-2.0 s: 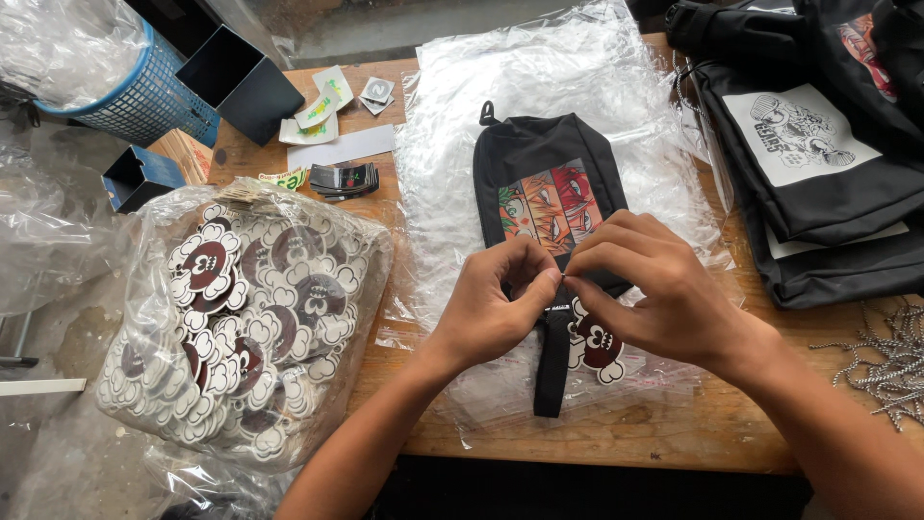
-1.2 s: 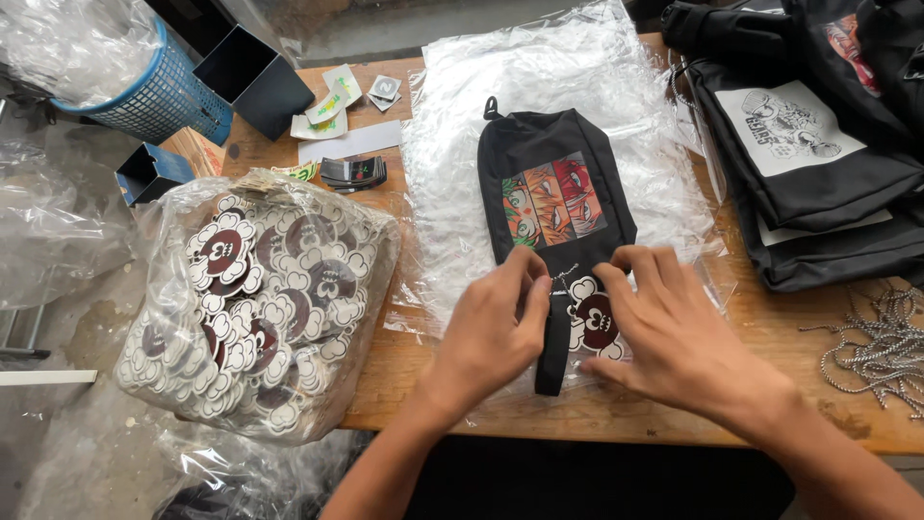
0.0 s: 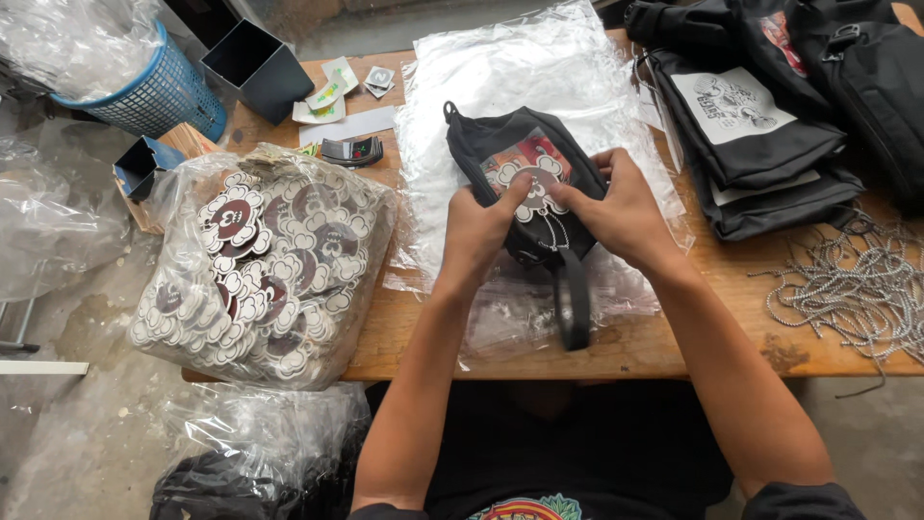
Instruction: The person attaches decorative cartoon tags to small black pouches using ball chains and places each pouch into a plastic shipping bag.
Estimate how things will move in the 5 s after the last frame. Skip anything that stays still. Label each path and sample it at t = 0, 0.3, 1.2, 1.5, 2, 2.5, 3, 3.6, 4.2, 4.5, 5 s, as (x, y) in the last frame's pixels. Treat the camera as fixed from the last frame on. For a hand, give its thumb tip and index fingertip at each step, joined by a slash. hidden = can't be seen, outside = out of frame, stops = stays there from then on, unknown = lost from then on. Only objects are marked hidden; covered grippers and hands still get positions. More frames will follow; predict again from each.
black pouch with anime eyes print: (525, 179) (605, 159) (763, 355) (764, 345) (709, 319) (766, 313) (814, 293) (802, 288) (776, 326) (709, 381) (664, 265)
skull and crossbones cartoon tag: (531, 188) (611, 192) (778, 388) (780, 373) (719, 346) (784, 346) (843, 336) (827, 339) (806, 371) (743, 409) (666, 281)
silver ball chain: (549, 234) (637, 269) (843, 465) (846, 453) (773, 404) (851, 418) (865, 420) (882, 423) (871, 449) (825, 464) (707, 340)
clear plastic shipping bag: (534, 173) (534, 173) (534, 173) (534, 173) (539, 177) (545, 177) (550, 175) (539, 178) (541, 177) (552, 173) (569, 179)
left hand: (537, 180)/(502, 191) (606, 194)/(580, 181) (554, 258)/(542, 261) (555, 250)/(544, 234) (540, 236)/(536, 230) (563, 207)/(537, 215) (420, 136)/(428, 128) (562, 234)/(572, 251) (519, 279)/(496, 244) (538, 226)/(529, 222) (576, 257)/(580, 230)
right hand: (547, 196)/(588, 169) (625, 207)/(649, 179) (808, 398)/(813, 342) (808, 382)/(811, 327) (740, 354)/(747, 323) (810, 355)/(821, 304) (858, 349)/(817, 374) (856, 350)/(812, 332) (833, 382)/(776, 392) (774, 408)/(740, 318) (696, 298)/(714, 260)

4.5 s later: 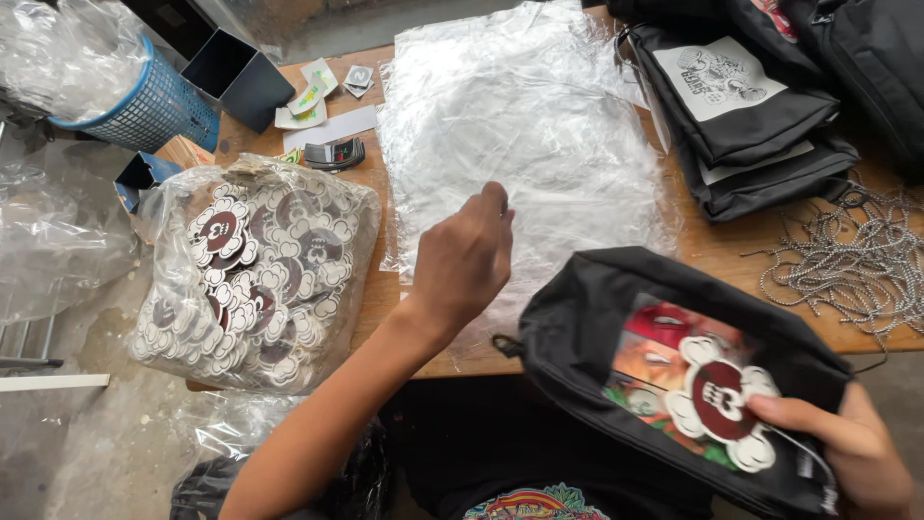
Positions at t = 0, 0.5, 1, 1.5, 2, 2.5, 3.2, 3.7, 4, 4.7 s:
black pouch with anime eyes print: (686, 373) (637, 252) (592, 159) (580, 152) (573, 144) (577, 155) (573, 155) (557, 153) stops
skull and crossbones cartoon tag: (722, 400) (640, 268) (574, 148) (559, 139) (557, 135) (557, 171) (562, 159) (544, 174) stops
silver ball chain: (801, 455) (679, 330) hidden hidden hidden hidden hidden hidden hidden hidden
clear plastic shipping bag: (523, 166) (538, 170) (559, 170) (537, 165) (532, 168) (524, 179) (526, 174) (527, 183) (523, 186) (510, 189)
left hand: (509, 222)/(499, 219) (545, 252)/(548, 225) (559, 286)/(555, 259) (473, 335)/(472, 291) (454, 315)/(452, 304) (464, 331)/(459, 312) (456, 318)/(456, 310) (438, 330)/(432, 312) (421, 343)/(425, 318) (387, 245)/(378, 225)
right hand: (754, 397)/(722, 304) (671, 288)/(690, 246) (596, 195)/(592, 185) (586, 190)/(610, 212) (589, 216)/(589, 217) (541, 244)/(642, 190) (587, 248)/(630, 224) (546, 344)/(574, 289) (658, 305)/(659, 282) (473, 224)/(492, 214)

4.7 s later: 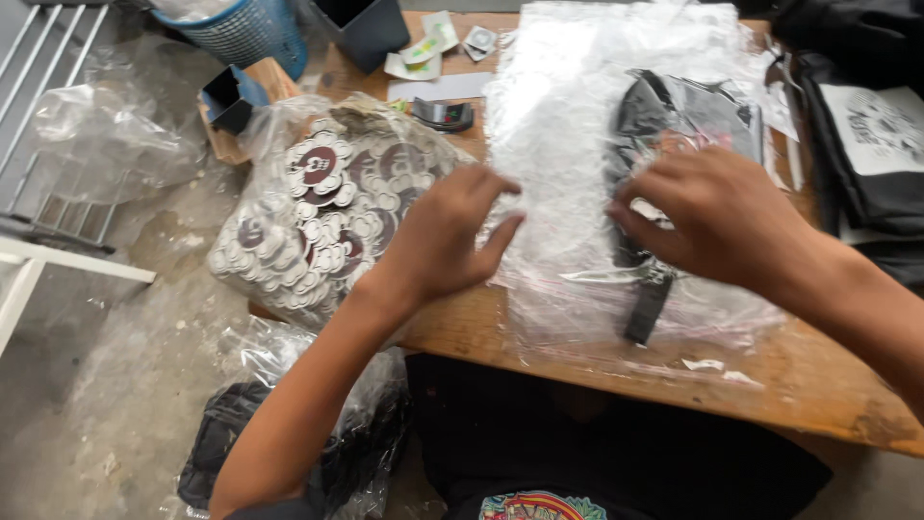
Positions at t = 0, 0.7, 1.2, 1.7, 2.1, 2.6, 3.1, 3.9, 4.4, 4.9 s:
black pouch with anime eyes print: (686, 152) (686, 152) (686, 152) (686, 152) (686, 152) (686, 152) (686, 152) (686, 152) (686, 152) (683, 189)
skull and crossbones cartoon tag: (664, 183) (664, 183) (664, 183) (664, 183) (664, 183) (664, 183) (664, 183) (664, 183) (664, 183) (663, 206)
clear plastic shipping bag: (628, 195) (628, 195) (628, 195) (628, 195) (628, 195) (668, 177) (665, 178) (652, 204) stops
small black sticker: hidden (449, 107) (461, 57) (719, 251) (713, 382) hidden hidden hidden hidden hidden
left hand: (520, 218)/(514, 195) (434, 95)/(423, 84) (449, 30)/(435, 30) (643, 238)/(645, 207) (606, 312)/(628, 297) (720, 276)/(748, 265) (699, 277)/(727, 269) (513, 316)/(539, 289) (489, 326)/(567, 285) (523, 322)/(575, 297)
right hand: (610, 218)/(632, 212) (444, 112)/(465, 118) (473, 56)/(469, 44) (754, 285)/(753, 277) (735, 424)/(741, 417) (654, 288)/(669, 265) (673, 267)/(676, 260) (784, 350)/(799, 339) (755, 378)/(751, 305) (769, 343)/(726, 300)

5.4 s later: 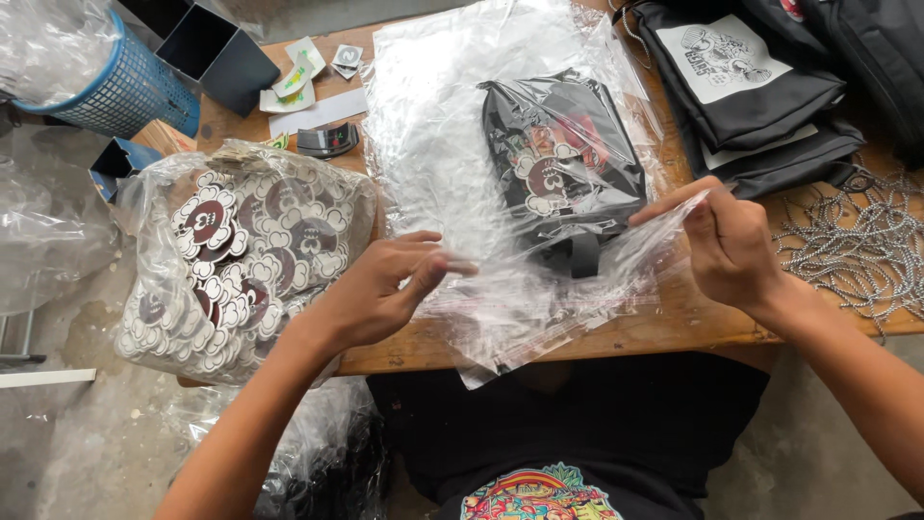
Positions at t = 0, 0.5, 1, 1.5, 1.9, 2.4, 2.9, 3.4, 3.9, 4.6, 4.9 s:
black pouch with anime eyes print: (563, 163) (567, 170) (555, 171) (556, 162) (556, 162) (556, 162) (554, 133) (582, 119) outside outside outside
clear plastic shipping bag: (520, 166) (517, 153) (508, 156) (508, 152) (515, 147) (515, 147) (515, 134) (562, 141) outside (239, 506) (231, 519)
left hand: (444, 266)/(478, 273) (416, 207)/(438, 234) (431, 212)/(420, 236) (590, 257)/(580, 185) (572, 274)/(542, 180) (467, 252)/(459, 180) (506, 196)/(480, 127) (336, 165)/(304, 100) outside outside (208, 500)/(169, 482)
right hand: (693, 204)/(654, 209) (670, 162)/(660, 194) (636, 172)/(656, 192) (635, 174)/(654, 189) (558, 247)/(566, 177) (553, 272)/(580, 168) (552, 197)/(557, 126) (685, 149)/(681, 84) outside/(192, 474) outside outside

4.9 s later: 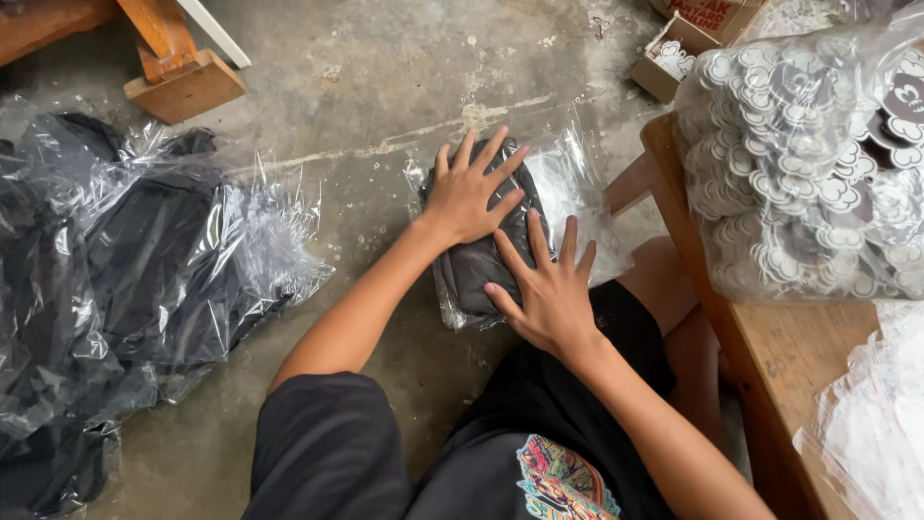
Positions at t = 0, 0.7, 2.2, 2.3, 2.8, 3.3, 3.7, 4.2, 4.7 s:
left hand: (520, 195)/(529, 150) (529, 213)/(530, 175) outside outside outside unknown
right hand: (488, 287)/(499, 235) (503, 297)/(509, 250) outside outside outside outside outside outside outside

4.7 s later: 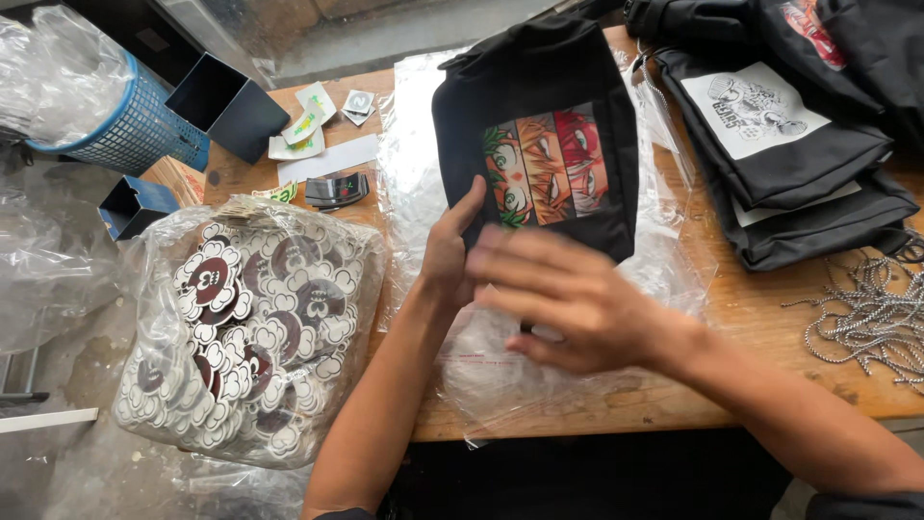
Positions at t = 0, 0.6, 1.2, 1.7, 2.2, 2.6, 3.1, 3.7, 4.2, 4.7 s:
black pouch with anime eyes print: (540, 152) (567, 191) (558, 241) stops
silver ball chain: hidden hidden hidden outside outside outside hidden hidden hidden (278, 228)
skull and crossbones cartoon tag: (208, 279) (208, 279) (208, 279) (208, 279) (208, 279) (208, 279) (208, 279) (208, 279) (211, 279) (263, 235)
left hand: (484, 178)/(530, 181) (539, 203)/(521, 184) (479, 205)/(458, 201) (772, 296)/(763, 291) outside outside (865, 290)/(858, 289) (392, 399)/(400, 412) (97, 390)/(106, 401) (213, 319)/(158, 315)
right hand: (513, 347)/(479, 296) (612, 154)/(639, 135) (613, 174)/(637, 189) outside outside outside (883, 220)/(893, 188) (457, 195)/(463, 179) (204, 310)/(235, 282) (255, 234)/(287, 245)

